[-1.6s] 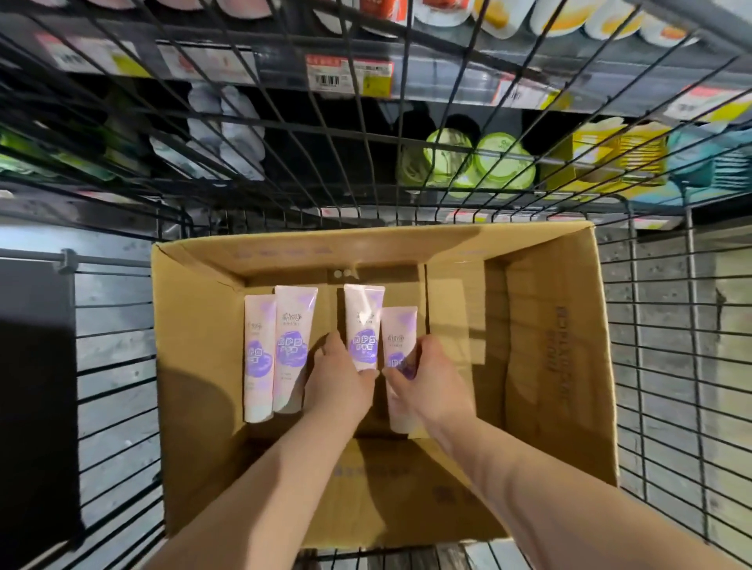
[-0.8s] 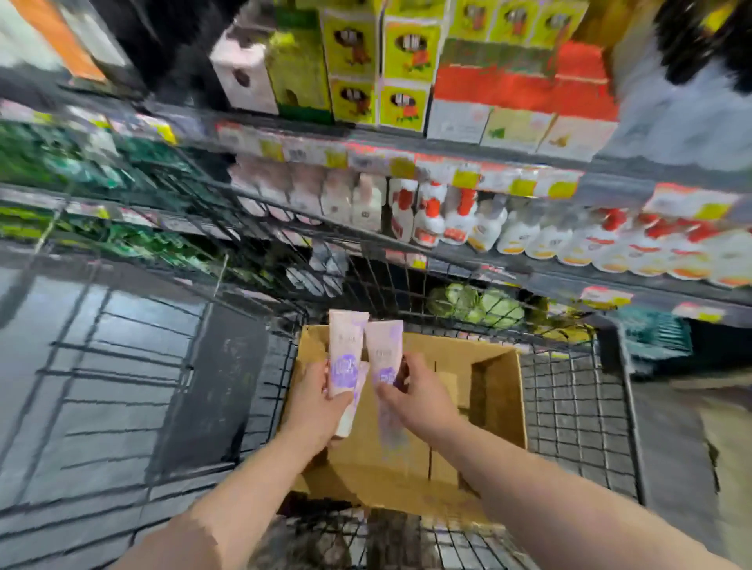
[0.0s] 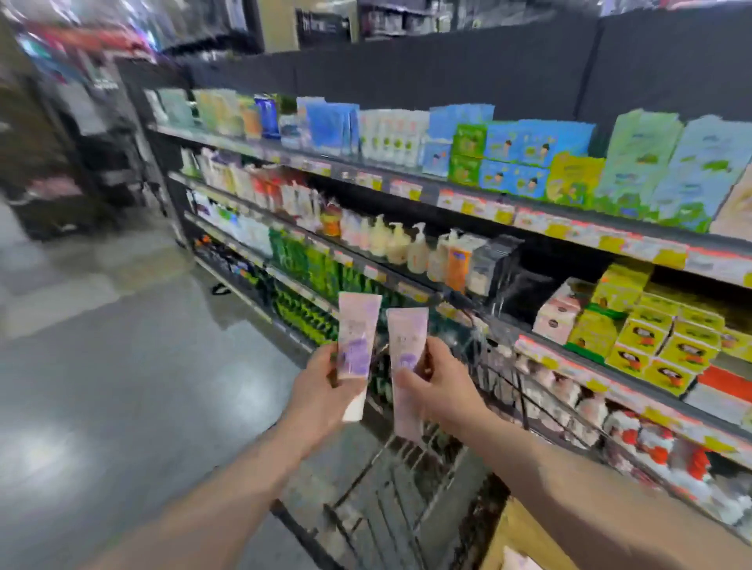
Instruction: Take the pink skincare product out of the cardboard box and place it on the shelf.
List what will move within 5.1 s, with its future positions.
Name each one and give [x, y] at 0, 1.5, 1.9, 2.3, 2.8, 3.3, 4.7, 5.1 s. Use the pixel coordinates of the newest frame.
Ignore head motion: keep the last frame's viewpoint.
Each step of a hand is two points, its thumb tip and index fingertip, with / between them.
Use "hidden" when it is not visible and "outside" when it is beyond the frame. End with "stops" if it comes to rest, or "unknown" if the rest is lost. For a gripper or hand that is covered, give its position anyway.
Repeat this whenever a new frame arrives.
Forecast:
pink skincare tube with purple label: [356, 355] [144, 175] [187, 157] [219, 146] [255, 115] [279, 110] [291, 116] [292, 119]
pink skincare tube with purple label: [408, 369] [178, 179] [210, 159] [231, 143] [282, 103] [303, 120] [307, 128] [307, 128]
left hand: [370, 379]/[359, 357] [146, 182]/[145, 169] [188, 164]/[187, 152] [216, 151]/[219, 141] [255, 121]/[257, 110] [281, 114]/[283, 105] [288, 132]/[296, 124] [289, 146]/[299, 140]
right hand: [396, 365]/[408, 355] [166, 175]/[177, 168] [201, 153]/[207, 147] [224, 137]/[229, 131] [277, 98]/[281, 97] [299, 117]/[302, 112] [287, 95]/[291, 95] [292, 102]/[297, 101]

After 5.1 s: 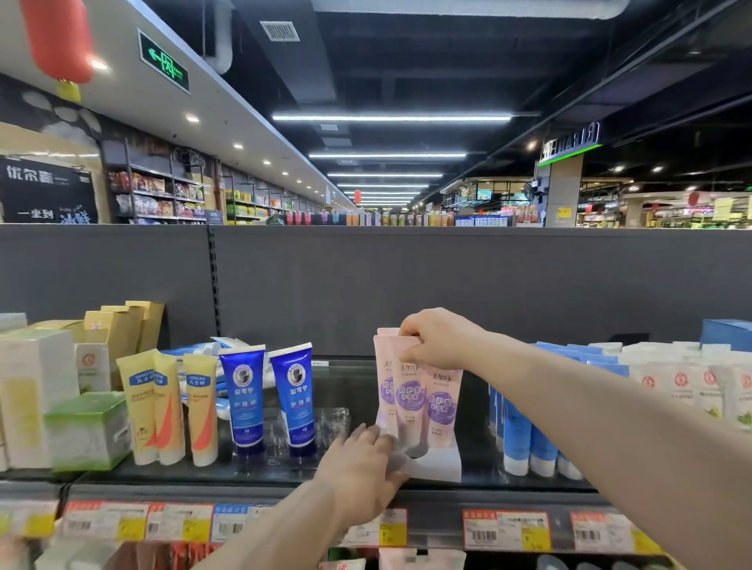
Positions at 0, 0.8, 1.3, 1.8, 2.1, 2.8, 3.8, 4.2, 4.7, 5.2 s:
left hand: [404, 467]/[395, 432] [402, 466]/[391, 428] [389, 458]/[393, 428] [391, 460]/[395, 428] [390, 461]/[393, 430] [399, 399]/[387, 344] unknown
right hand: [401, 350]/[401, 343] [400, 357]/[401, 348] [401, 359]/[405, 349] [434, 367]/[432, 349] [434, 366]/[431, 349] [425, 392]/[434, 348] unknown

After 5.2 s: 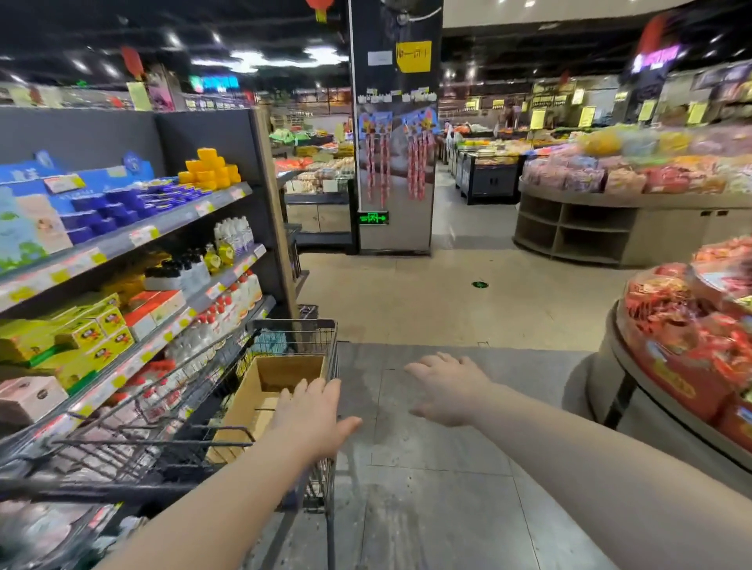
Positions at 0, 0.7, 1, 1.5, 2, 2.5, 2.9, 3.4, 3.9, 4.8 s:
pink skincare tube with purple label: hidden hidden hidden [265, 468] [265, 468] [265, 468] [268, 470] [273, 459] [234, 416] [116, 516]
pink skincare tube with purple label: hidden hidden hidden [267, 452] [267, 452] [267, 452] [275, 437] [275, 429] [238, 390] [134, 418]
left hand: [363, 412]/[338, 372] [331, 358]/[308, 343] [302, 347]/[283, 342] [253, 393]/[234, 406] [265, 414]/[255, 428] [273, 448]/[268, 463] [273, 453]/[261, 473] [277, 446]/[269, 457] [242, 402]/[232, 409] [162, 458]/[125, 492]
right hand: [407, 403]/[407, 363] [363, 335]/[352, 316] [329, 325]/[319, 316] [278, 359]/[265, 357] [272, 407]/[265, 412] [270, 450]/[271, 447] [281, 436]/[281, 435] [278, 432]/[276, 427] [240, 392]/[237, 388] [152, 423]/[127, 416]

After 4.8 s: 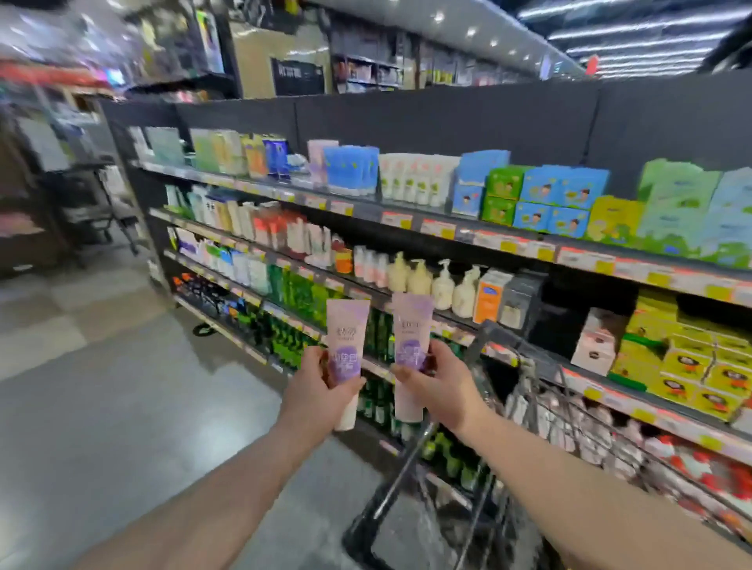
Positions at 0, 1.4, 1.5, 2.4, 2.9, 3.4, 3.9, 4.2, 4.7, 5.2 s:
pink skincare tube with purple label: [345, 363] [201, 210] [209, 205] [261, 159] [280, 150] [289, 148] [290, 153] [289, 152] [286, 149] [293, 157]
pink skincare tube with purple label: [410, 356] [234, 208] [240, 203] [299, 144] [301, 152] [304, 159] [306, 161] [307, 163] [301, 159] [305, 156]
left hand: [364, 377]/[339, 355] [206, 213]/[196, 206] [214, 207]/[206, 200] [266, 164]/[262, 157] [286, 155]/[281, 148] [295, 153]/[292, 146] [297, 158]/[294, 151] [297, 158]/[296, 149] [294, 155]/[292, 147] [299, 167]/[300, 152]
right hand: [393, 364]/[405, 348] [218, 203]/[225, 198] [227, 199]/[233, 191] [292, 139]/[296, 131] [294, 143]/[301, 131] [298, 150]/[303, 138] [301, 146]/[306, 139] [303, 146]/[306, 140] [297, 135]/[297, 130] [301, 134]/[300, 132]

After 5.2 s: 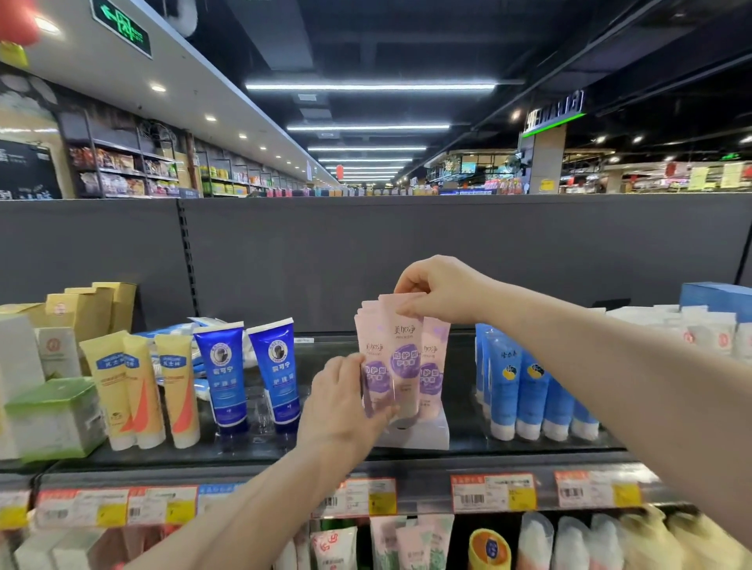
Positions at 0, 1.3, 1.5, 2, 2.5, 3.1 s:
pink skincare tube with purple label: [377, 373] [374, 375] [373, 374] [379, 355] stops
pink skincare tube with purple label: [405, 360] [402, 380] stops
left hand: [396, 395]/[368, 348] [368, 335]/[369, 320] [376, 318]/[383, 300] [383, 298]/[388, 286] [510, 331]/[493, 307] [510, 331]/[501, 322]
right hand: [395, 304]/[393, 302] [426, 316]/[416, 308] [429, 321]/[417, 312] [444, 298]/[435, 293] [530, 329]/[522, 316] [530, 344]/[521, 329]

